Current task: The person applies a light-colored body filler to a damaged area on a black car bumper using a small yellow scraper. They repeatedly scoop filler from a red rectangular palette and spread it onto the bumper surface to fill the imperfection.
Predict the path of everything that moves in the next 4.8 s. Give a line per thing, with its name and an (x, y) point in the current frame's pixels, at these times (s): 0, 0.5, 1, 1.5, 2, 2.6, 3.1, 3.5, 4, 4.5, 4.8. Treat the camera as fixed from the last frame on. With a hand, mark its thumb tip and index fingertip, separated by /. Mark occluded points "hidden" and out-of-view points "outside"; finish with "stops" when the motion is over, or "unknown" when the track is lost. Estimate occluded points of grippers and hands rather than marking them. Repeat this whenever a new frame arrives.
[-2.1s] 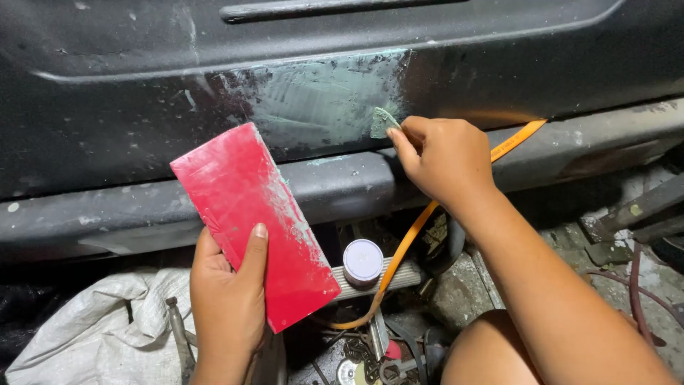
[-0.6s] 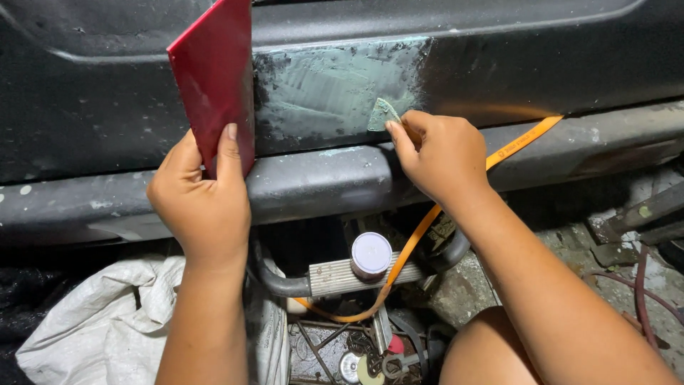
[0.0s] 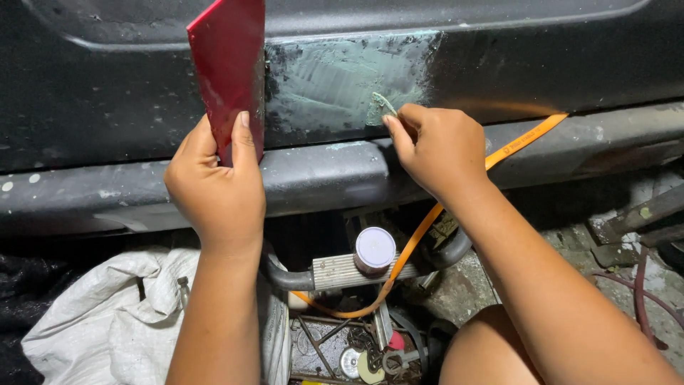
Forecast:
red rectangular palette: (231, 73) (235, 72) (235, 73) (235, 73) (236, 69) (239, 67) (243, 59) (244, 63) stops
small yellow scraper: (385, 109) (378, 108) (373, 108) (356, 110) (348, 109) (323, 107) (347, 100) (362, 94) (366, 98) (351, 104) (340, 108)
left hand: (236, 118)/(244, 126) (238, 118)/(249, 142) (241, 118)/(249, 137) (241, 119)/(249, 129) (241, 119)/(248, 124) (241, 120)/(247, 116) (242, 117)/(230, 101) (243, 116)/(231, 100) (241, 120)/(246, 110) stops
right hand: (390, 120)/(415, 146) (384, 121)/(406, 144) (378, 120)/(403, 145) (363, 121)/(388, 145) (354, 119)/(381, 145) (331, 119)/(356, 142) (354, 117)/(361, 128) (379, 102)/(387, 105) (377, 103)/(402, 113) (362, 107)/(387, 122) (352, 112)/(374, 127)

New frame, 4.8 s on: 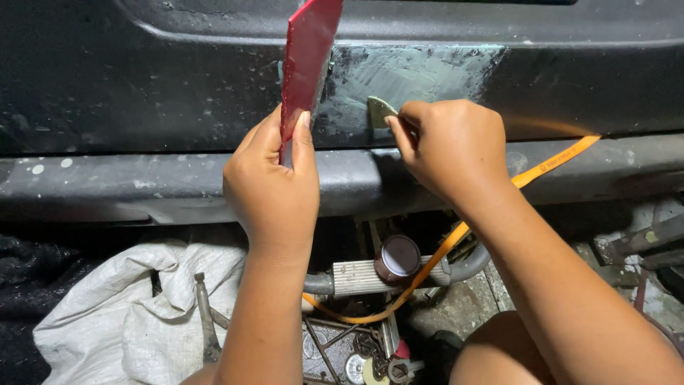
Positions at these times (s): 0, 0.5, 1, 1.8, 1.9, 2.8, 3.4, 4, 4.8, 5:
red rectangular palette: (309, 64) (309, 67) (298, 67) (312, 225) (338, 241) (353, 251) (428, 314) (391, 303) (344, 273) (297, 227)
small yellow scraper: (383, 113) (372, 114) (327, 113) (421, 174) (425, 189) (446, 228) (468, 199) (418, 225) (378, 247) (390, 243)
left hand: (299, 121)/(301, 109) (301, 121)/(303, 111) (296, 119)/(293, 108) (296, 218)/(298, 207) (325, 235)/(320, 215) (354, 265)/(339, 242) (424, 305)/(414, 269) (384, 285)/(378, 252) (335, 254)/(356, 270) (301, 260)/(284, 234)
right hand: (396, 118)/(415, 135) (381, 124)/(406, 148) (331, 127)/(355, 147) (432, 187)/(412, 202) (446, 208)/(418, 215) (461, 242)/(481, 260) (478, 215)/(446, 204) (422, 239)/(457, 261) (415, 266)/(395, 223) (414, 259)/(399, 270)

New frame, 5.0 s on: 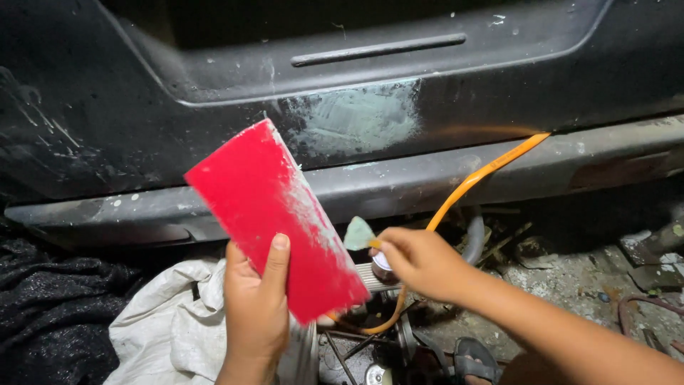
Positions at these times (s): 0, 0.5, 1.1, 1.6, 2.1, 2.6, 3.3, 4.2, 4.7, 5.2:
red rectangular palette: (277, 219) (345, 233) (310, 254) (256, 205) (350, 234) (329, 265) (318, 261) (326, 255) stops
small yellow scraper: (362, 236) (400, 205) (369, 221) (367, 250) (400, 200) (394, 218) (409, 129) (403, 112) (408, 116) (396, 120)
left hand: (279, 240)/(270, 226) (300, 279)/(331, 232) (294, 241)/(300, 236) (274, 236)/(278, 227) (303, 284)/(333, 230) (314, 252)/(321, 242) (302, 248)/(312, 237) (316, 243)/(323, 236) (308, 239)/(318, 231) (312, 244)/(320, 238)
right hand: (381, 247)/(373, 259) (419, 217)/(417, 240) (400, 237)/(379, 209) (392, 247)/(392, 274) (425, 204)/(413, 231) (417, 226)/(418, 252) (421, 152)/(411, 151) (416, 124)/(427, 140) (417, 129)/(434, 151) (407, 126)/(431, 151)

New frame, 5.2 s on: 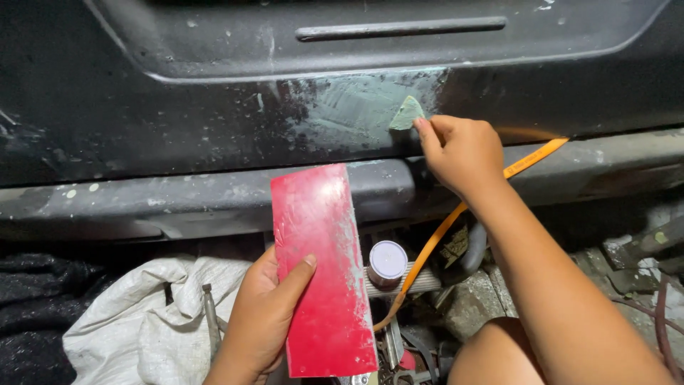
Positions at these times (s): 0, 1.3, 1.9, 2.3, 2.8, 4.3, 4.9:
red rectangular palette: (323, 271) (314, 264) (312, 271) (308, 274) (299, 281) (309, 263) (306, 268)
small yellow scraper: (409, 115) (396, 114) (392, 110) (387, 107) (377, 99) (415, 120) (408, 117)
left hand: (312, 257)/(320, 249) (301, 253)/(306, 246) (299, 258)/(305, 249) (295, 262)/(301, 248) (284, 267)/(291, 255) (295, 250)/(302, 238) (295, 255)/(304, 244)
right hand: (421, 123)/(447, 153) (406, 122)/(427, 156) (400, 120)/(425, 154) (395, 117)/(420, 152) (384, 109)/(407, 148) (423, 129)/(449, 161) (416, 126)/(441, 161)

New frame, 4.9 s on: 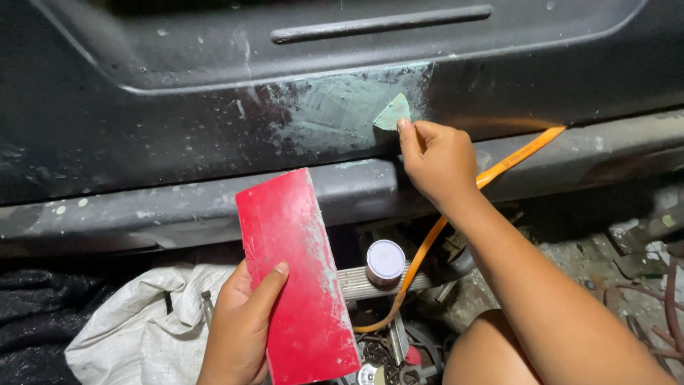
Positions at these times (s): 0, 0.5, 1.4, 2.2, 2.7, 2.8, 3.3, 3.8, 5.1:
red rectangular palette: (297, 276) (303, 282) (300, 288) (297, 289) stops
small yellow scraper: (395, 114) (392, 113) (386, 108) (380, 105) (378, 103) (376, 102) (374, 98) (370, 96) (356, 84)
left hand: (284, 264)/(294, 251) (288, 269)/(298, 253) (286, 273)/(298, 256) (284, 276)/(294, 262) (281, 278)/(291, 264) (282, 278)/(294, 263) (284, 275)/(296, 260) (283, 278)/(294, 262) (280, 279)/(290, 267)
right hand: (404, 123)/(431, 158) (401, 122)/(428, 157) (395, 117)/(420, 155) (389, 114)/(416, 150) (385, 113)/(410, 151) (384, 111)/(411, 148) (381, 109)/(408, 147) (379, 105)/(408, 145) (368, 90)/(401, 127)

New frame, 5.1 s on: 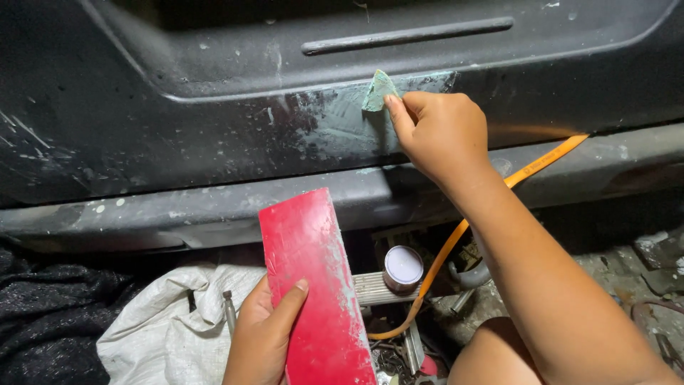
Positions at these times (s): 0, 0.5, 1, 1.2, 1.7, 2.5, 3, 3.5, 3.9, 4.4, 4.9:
red rectangular palette: (317, 292) (311, 292) (301, 291) (298, 282) (301, 284) (364, 314) (368, 307) (385, 308) (379, 306) (377, 305) (371, 306)
small yellow scraper: (382, 93) (366, 93) (331, 97) (302, 125) (378, 206) (419, 244) (418, 246) (411, 252) (413, 249) (408, 260) (408, 271)
left hand: (305, 280)/(314, 269) (298, 282)/(309, 270) (287, 277)/(297, 265) (281, 269)/(290, 260) (281, 270)/(293, 265) (342, 295)/(347, 275) (338, 288)/(346, 272) (360, 288)/(372, 263) (352, 287)/(363, 260) (357, 298)/(352, 259) (356, 304)/(346, 267)
right hand: (393, 99)/(424, 135) (376, 99)/(403, 133) (343, 106)/(370, 137) (316, 133)/(355, 164) (391, 211)/(423, 235) (439, 264)/(440, 279) (437, 262)/(449, 276) (438, 248)/(410, 226) (439, 252)/(413, 229) (428, 287)/(407, 253) (425, 305)/(402, 264)

